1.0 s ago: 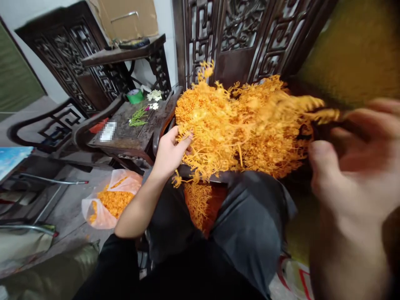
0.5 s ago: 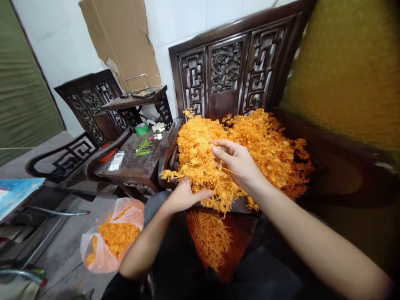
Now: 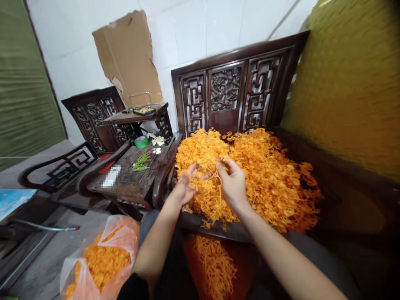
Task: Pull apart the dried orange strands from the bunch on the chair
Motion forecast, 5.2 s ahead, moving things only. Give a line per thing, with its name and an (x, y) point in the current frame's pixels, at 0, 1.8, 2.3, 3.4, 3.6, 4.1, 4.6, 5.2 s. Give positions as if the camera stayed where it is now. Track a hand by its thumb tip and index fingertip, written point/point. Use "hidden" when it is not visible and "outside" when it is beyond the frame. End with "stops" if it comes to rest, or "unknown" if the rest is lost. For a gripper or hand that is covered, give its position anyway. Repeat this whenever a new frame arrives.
small bunch of orange strands: (210, 193) (202, 238) (204, 240) (208, 243) (208, 245) (198, 243) (197, 246) (194, 240)
left hand: (186, 171)/(201, 164) (202, 205)/(202, 206) (206, 207)/(206, 214) (215, 219)/(212, 215) (216, 223)/(212, 221) (207, 221)/(203, 219) (209, 225)/(206, 225) (204, 216)/(199, 214)
right hand: (216, 163)/(214, 161) (206, 194)/(210, 200) (224, 187)/(220, 196) (206, 200)/(211, 204) (210, 197)/(212, 203) (223, 183)/(218, 183) (198, 199)/(206, 178) (213, 162)/(221, 173)

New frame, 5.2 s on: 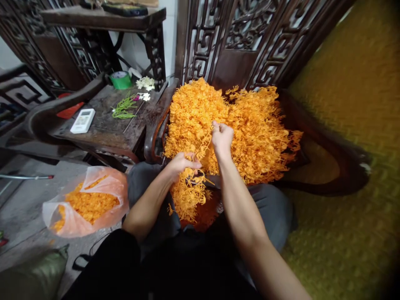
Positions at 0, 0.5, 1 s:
right hand: (216, 117)/(222, 131) (212, 133)/(214, 135) (206, 134)/(203, 145)

